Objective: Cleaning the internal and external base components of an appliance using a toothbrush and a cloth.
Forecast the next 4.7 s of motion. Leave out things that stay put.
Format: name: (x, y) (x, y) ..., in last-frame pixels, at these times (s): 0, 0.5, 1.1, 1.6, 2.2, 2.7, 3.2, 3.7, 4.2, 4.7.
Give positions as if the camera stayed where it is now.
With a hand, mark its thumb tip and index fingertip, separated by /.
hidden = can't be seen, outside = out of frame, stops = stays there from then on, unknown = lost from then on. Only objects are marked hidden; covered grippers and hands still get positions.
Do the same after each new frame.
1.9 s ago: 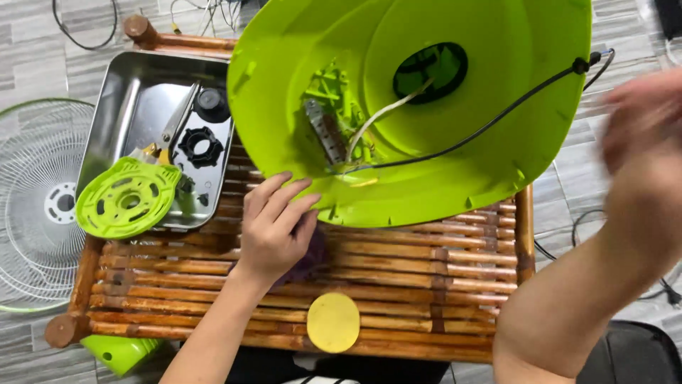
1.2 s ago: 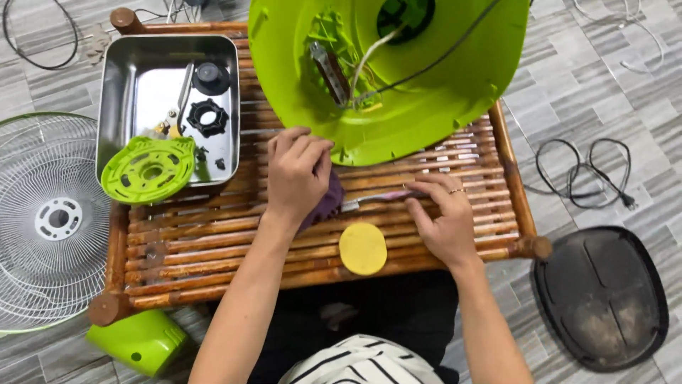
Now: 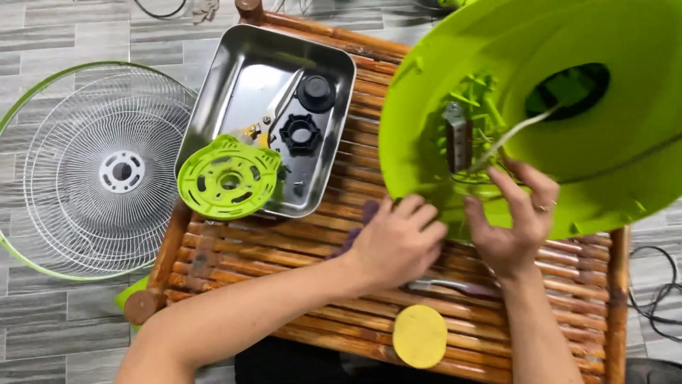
pink and grey toothbrush: (456, 287) (456, 287) (456, 287) (456, 287) (456, 287) (456, 287) (456, 287) (456, 287) (464, 278) (496, 271)
black power cord: (607, 171) (576, 184) (639, 157) (641, 156) (648, 164) (637, 171) (609, 167) stops
left hand: (432, 239)/(434, 229) (433, 242)/(432, 237) (441, 239)/(442, 240) (444, 237)/(445, 238) (438, 232)/(451, 224) (435, 228)/(448, 199) (437, 204)/(463, 173) (435, 208)/(458, 166) (435, 211)/(450, 170) (441, 211)/(456, 174)
right hand: (465, 193)/(491, 169) (497, 206)/(506, 188) (500, 195)/(492, 192) (514, 193)/(502, 191) (528, 196)/(525, 195) (512, 194)/(509, 196) (509, 180)/(506, 188) (532, 200)/(535, 201) (447, 293)/(452, 274) (499, 273)/(491, 268)

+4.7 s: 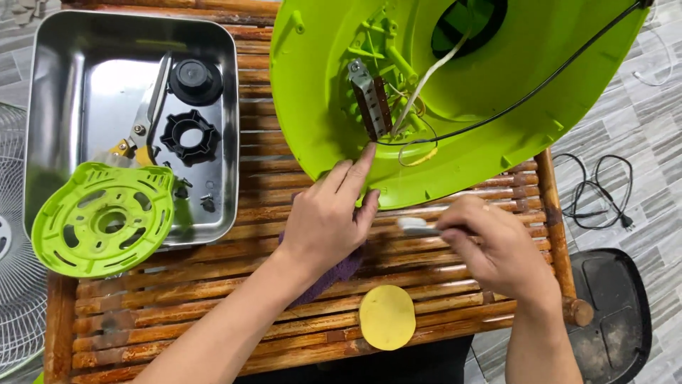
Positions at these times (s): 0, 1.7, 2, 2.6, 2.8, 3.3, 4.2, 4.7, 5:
pink and grey toothbrush: (442, 229) hidden hidden (453, 241) (457, 249) (440, 235) (450, 220) (419, 230) (439, 208)
purple cloth: (336, 269) (394, 222) (424, 193) (402, 240) (397, 242) (387, 234) (391, 232) (371, 237) (386, 226)
left hand: (373, 189)/(377, 144) (400, 235)/(414, 200) (395, 225)/(397, 214) (376, 241)/(404, 210) (381, 232)/(397, 217) (370, 224)/(382, 200) (372, 221)/(387, 205) (356, 212)/(356, 201) (372, 234)/(389, 192)

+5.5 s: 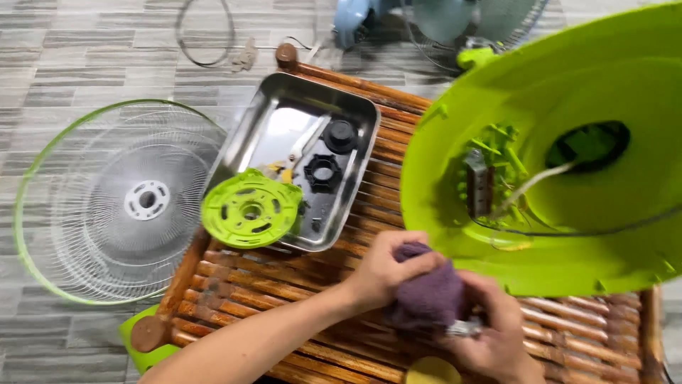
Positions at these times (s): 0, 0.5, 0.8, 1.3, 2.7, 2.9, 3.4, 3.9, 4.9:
pink and grey toothbrush: (466, 327) (439, 325) (425, 311) (425, 306) (423, 300) (422, 299) (419, 300) (420, 302) (425, 300)
purple cloth: (426, 291) (420, 300) (401, 291) (401, 286) stops
left hand: (438, 262)/(419, 271) (437, 240)/(444, 228) (453, 180)/(479, 150) (454, 197)/(479, 159) (440, 189)/(459, 168) (438, 190)/(456, 167) (433, 190)/(455, 163) (438, 181)/(458, 165) (438, 184)/(467, 168)
right hand: (436, 326)/(453, 276) (424, 322)/(420, 309) (415, 313)/(426, 306) (408, 308)/(422, 298) (408, 302)/(426, 289) (407, 300)/(422, 286) (406, 302)/(422, 289) (407, 304)/(421, 289) (401, 323)/(423, 286)

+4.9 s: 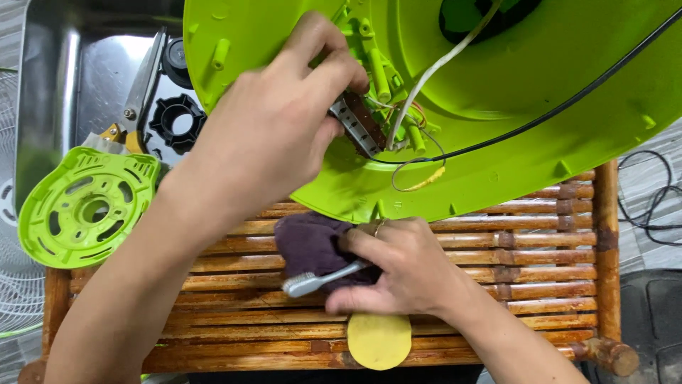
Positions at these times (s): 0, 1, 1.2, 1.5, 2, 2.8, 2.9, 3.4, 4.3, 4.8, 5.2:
pink and grey toothbrush: (346, 271) (388, 252) stops
purple cloth: (317, 252) (369, 273) stops
white sleeved cable: (425, 76) (425, 76) (425, 76) (464, 71) (498, 92) (516, 101) (511, 102) (505, 105) (512, 86) (466, 96) (439, 94)
left hand: (321, 116)/(351, 81) (385, 160)/(399, 138) (386, 161)/(401, 138) (385, 163)/(405, 145) (384, 167)/(408, 142) (387, 178)/(405, 156) (387, 178)/(404, 156) (385, 183)/(406, 158) (383, 184)/(403, 159) (380, 182)/(396, 154) (405, 172)/(404, 152)
right hand: (327, 302)/(346, 249) (445, 120)/(443, 109) (445, 120)/(448, 117) (450, 104)/(442, 82) (471, 126)/(464, 123) (511, 135)/(500, 98) (513, 139)/(497, 101) (491, 134)/(483, 116) (502, 100)/(495, 96) (447, 135)/(440, 128) (415, 154)/(413, 134)

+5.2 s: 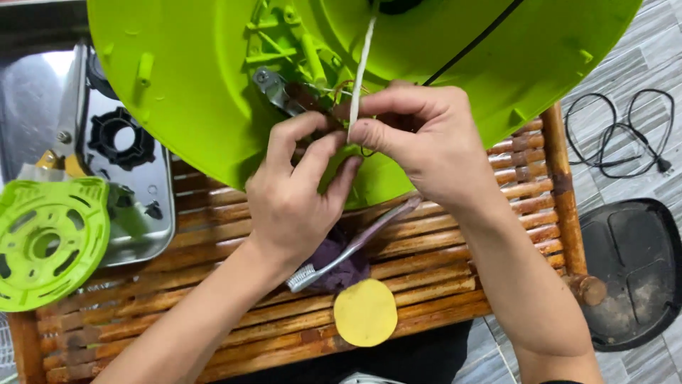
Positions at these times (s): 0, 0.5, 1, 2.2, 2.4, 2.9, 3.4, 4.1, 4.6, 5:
pink and grey toothbrush: (357, 244) (357, 244) (389, 224) (343, 163) (353, 177) (336, 157) (357, 185) (351, 181) (320, 223) (338, 210)
green plastic fan base: (368, 59) (400, 60) (435, 24) (397, 40) (395, 40) (397, 38) (387, 44) (377, 39) (347, 36) (342, 37)
white sleeved cable: (360, 73) (325, 68) (338, 65) (316, 71) (317, 71) (319, 68) (310, 71) (304, 68) (330, 67) (326, 69)
left hand: (346, 157)/(339, 137) (333, 140)/(330, 126) (338, 134)/(320, 148) (306, 135)/(258, 83) (306, 136)/(255, 84) (307, 134)/(259, 81) (304, 129)/(252, 82) (299, 134)/(245, 82) (318, 139)/(265, 91) (319, 143)/(266, 99)
right hand: (350, 137)/(345, 117) (409, 210)/(387, 193) (421, 236)/(405, 223) (349, 215)/(345, 158) (358, 232)/(350, 178) (354, 209)/(340, 165) (366, 219)/(354, 177) (362, 225)/(350, 180) (321, 197)/(342, 198) (328, 196)/(350, 199)

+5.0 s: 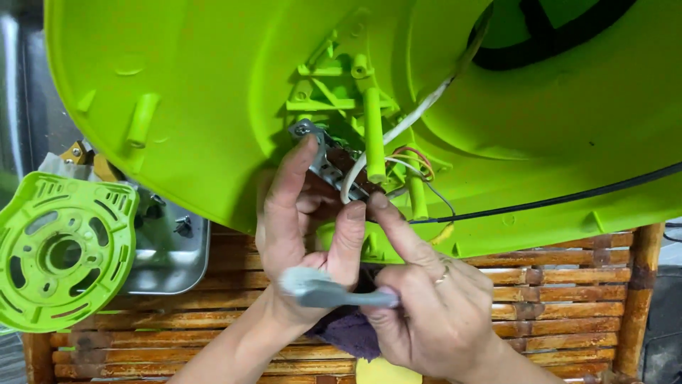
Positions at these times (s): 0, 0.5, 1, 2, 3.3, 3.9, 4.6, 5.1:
pink and grey toothbrush: (368, 299) (355, 305) (372, 263) (437, 271) (351, 240) (365, 250) (362, 342) outside
green plastic fan base: (426, 98) (419, 100) (418, 109) (442, 117) (494, 123) (505, 120) stops
left hand: (362, 207)/(306, 146) (362, 207)/(309, 142) (360, 207)/(310, 142) (357, 206)/(301, 145) (301, 242)/(252, 170) (295, 255)/(240, 178) (308, 231)/(261, 158) (220, 230)/(96, 252)
right hand: (359, 282)/(385, 286) (359, 281)/(379, 274) (363, 277)/(373, 268) (423, 301)/(442, 249) (379, 298)/(354, 259) (387, 297)/(354, 257) (359, 353)/(371, 315) (271, 378)/(309, 382)

